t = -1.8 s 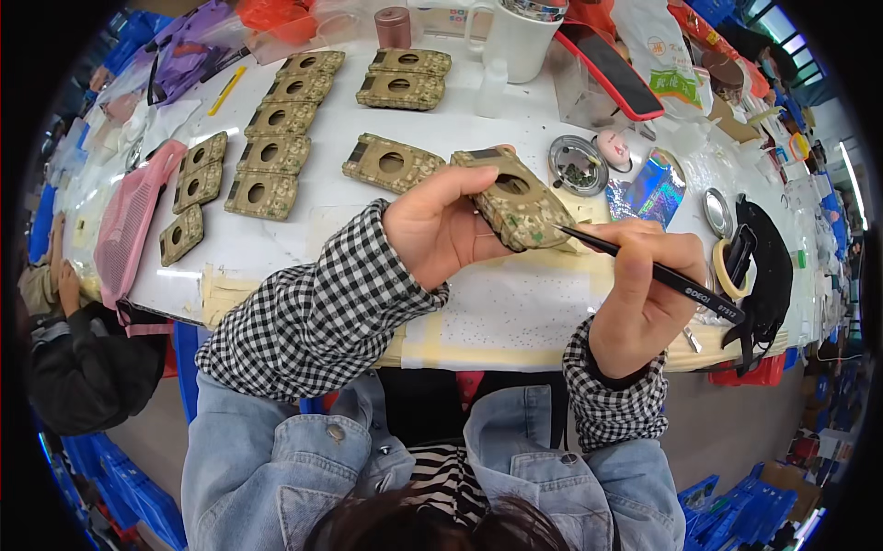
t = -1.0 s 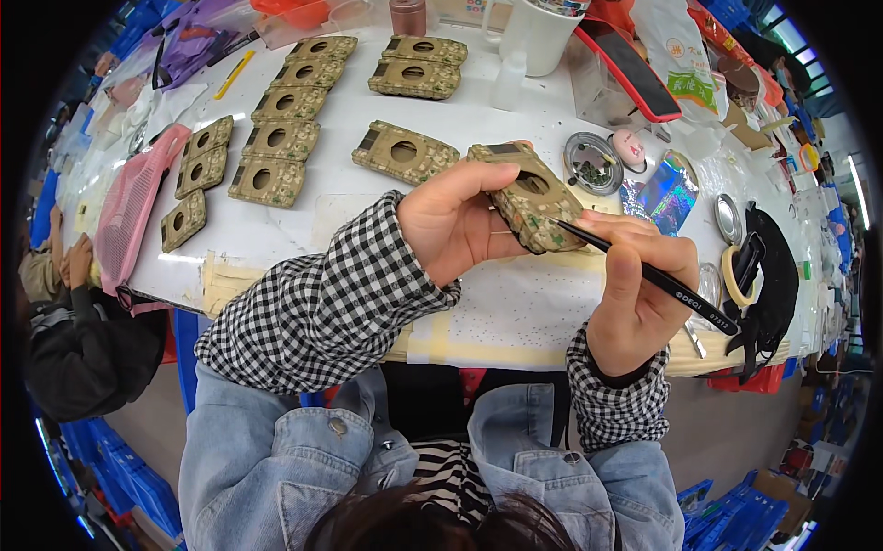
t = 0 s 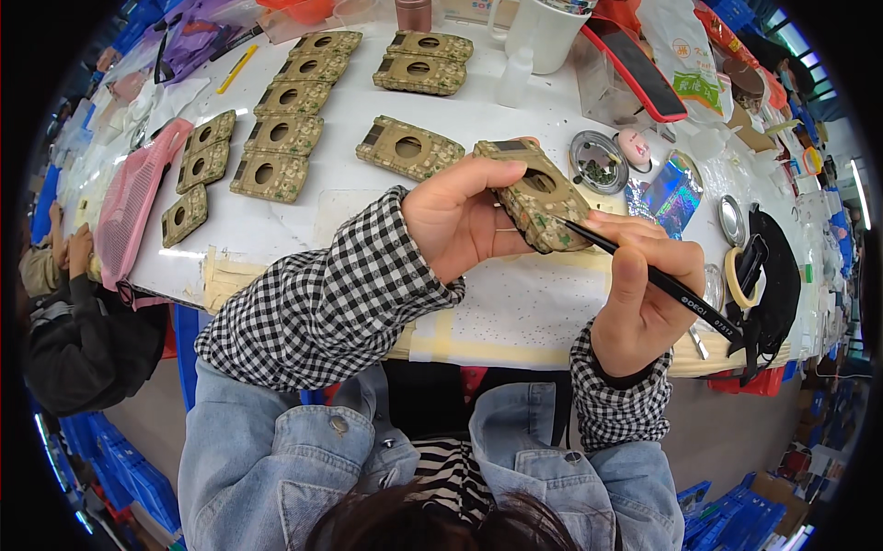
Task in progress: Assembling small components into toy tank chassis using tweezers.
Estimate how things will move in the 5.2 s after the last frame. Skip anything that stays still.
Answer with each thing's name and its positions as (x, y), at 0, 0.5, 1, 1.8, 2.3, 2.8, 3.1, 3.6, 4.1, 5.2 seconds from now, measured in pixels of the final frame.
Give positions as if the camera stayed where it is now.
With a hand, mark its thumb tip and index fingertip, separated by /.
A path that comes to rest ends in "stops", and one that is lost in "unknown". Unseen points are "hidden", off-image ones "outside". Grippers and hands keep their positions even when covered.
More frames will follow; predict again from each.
camouflage toy tank chassis: (538, 194) (538, 195) (538, 195) (538, 195) (536, 194) (537, 194) (537, 194) (537, 193) hidden (535, 168)
black tweezers: (650, 277) (648, 277) (646, 279) (647, 278) (644, 276) (645, 274) (645, 274) (645, 272) (646, 272) (721, 269)
right hand: (623, 249)/(628, 242) (606, 253)/(621, 243) (605, 254)/(622, 243) (612, 257)/(625, 243) (605, 255)/(623, 241) (610, 256)/(626, 243) (612, 254)/(623, 241) (610, 254)/(621, 241) (614, 253)/(624, 239) (747, 295)/(710, 242)

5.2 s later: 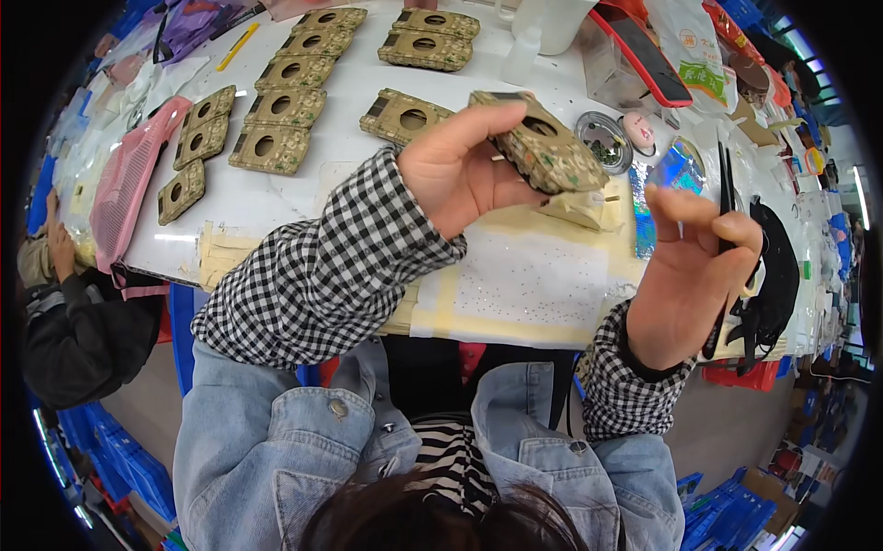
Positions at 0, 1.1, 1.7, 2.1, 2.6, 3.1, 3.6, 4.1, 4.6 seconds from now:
camouflage toy tank chassis: (539, 142) (346, 203) stops
black tweezers: (726, 245) (691, 304) (678, 367) (654, 424) (640, 410) (637, 412) (652, 355) (639, 361) (639, 381)
left hand: (508, 100)/(544, 106) (352, 245)/(309, 191) (623, 411)/(639, 375) (616, 387)/(629, 365) (595, 406)/(625, 407) (597, 402)/(628, 388) (581, 396)/(614, 345) (586, 372)/(609, 357) (576, 382)/(612, 354)
right hand: (752, 271)/(714, 218) (727, 329)/(696, 296) (672, 448)/(659, 381) (591, 492)/(626, 426) (598, 485)/(614, 426) (583, 491)/(613, 426) (696, 371)/(668, 347) (685, 384)/(651, 349) (678, 437)/(651, 378)

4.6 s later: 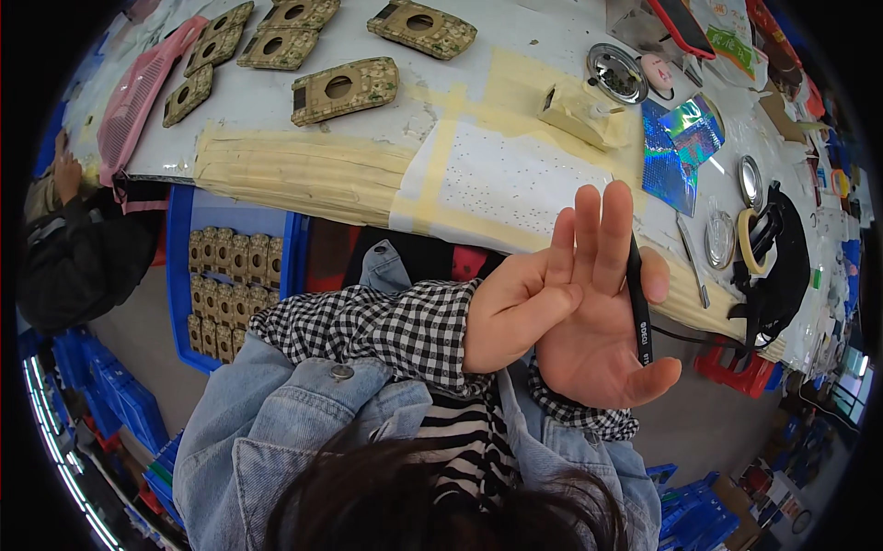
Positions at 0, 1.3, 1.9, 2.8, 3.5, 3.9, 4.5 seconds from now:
camouflage toy tank chassis: (345, 90) (345, 90) (345, 90) (515, 186) (536, 24) (525, 48) (535, 66)
black tweezers: (639, 300) (622, 275) (694, 317) (643, 296) (689, 226) (655, 165) (667, 166)
left hand: (566, 302)/(610, 281) (561, 325)/(601, 316) (324, 120)/(303, 61) (475, 164)/(508, 114) outside outside/(540, 21) (509, 6)/(547, 34)
right hand: (680, 382)/(654, 297) (671, 353)/(641, 310) (726, 361)/(672, 329) (552, 250)/(609, 282) (666, 173)/(677, 175) (633, 128)/(647, 113) (636, 126)/(650, 115)

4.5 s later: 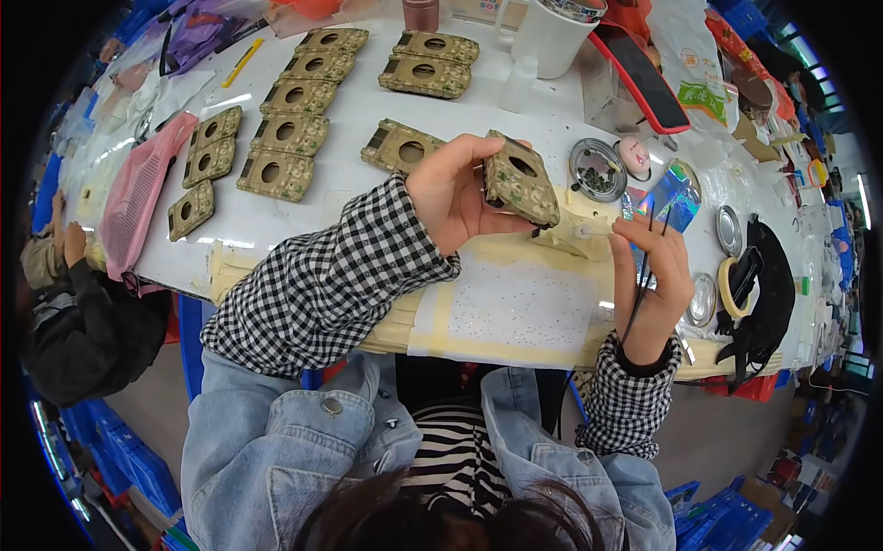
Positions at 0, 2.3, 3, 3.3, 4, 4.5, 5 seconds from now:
camouflage toy tank chassis: (520, 179) hidden (518, 182) (515, 179) (529, 199) stops
black tweezers: (643, 275) (634, 252) (655, 278) (636, 273) (634, 248) (627, 244) (647, 251)
thin glue applicator needle with yellowish handle: (606, 231) (586, 215) (620, 231) (604, 230) (583, 201) (574, 198) (600, 202)
right hand: (615, 239)/(627, 230) (601, 209)/(595, 202) (638, 231)/(643, 228) (621, 230)/(632, 228) (601, 200)/(599, 188) (589, 199)/(588, 188) (622, 200)/(615, 192)

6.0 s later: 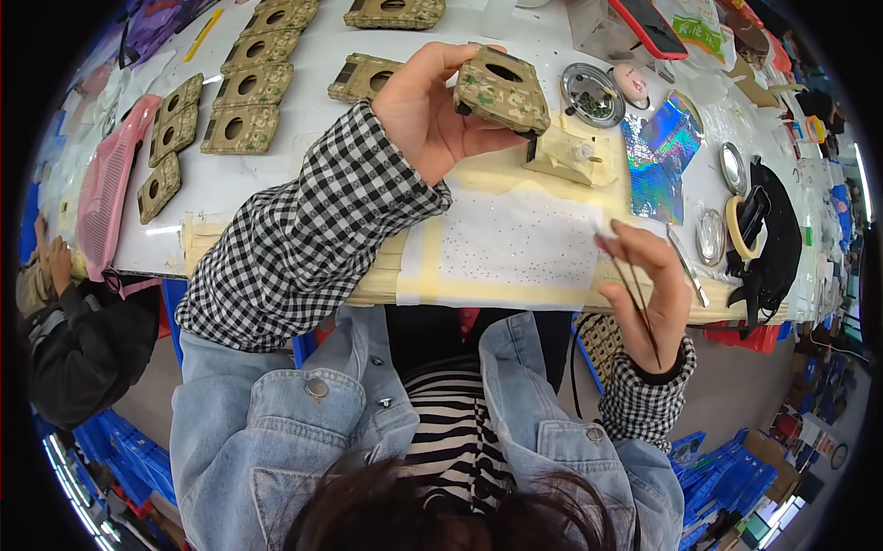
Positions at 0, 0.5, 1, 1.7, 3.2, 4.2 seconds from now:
black tweezers: (633, 296) (599, 255) (596, 254) (593, 254) (664, 115) (635, 75)
right hand: (600, 285)/(623, 234) (554, 256)/(560, 249) unknown

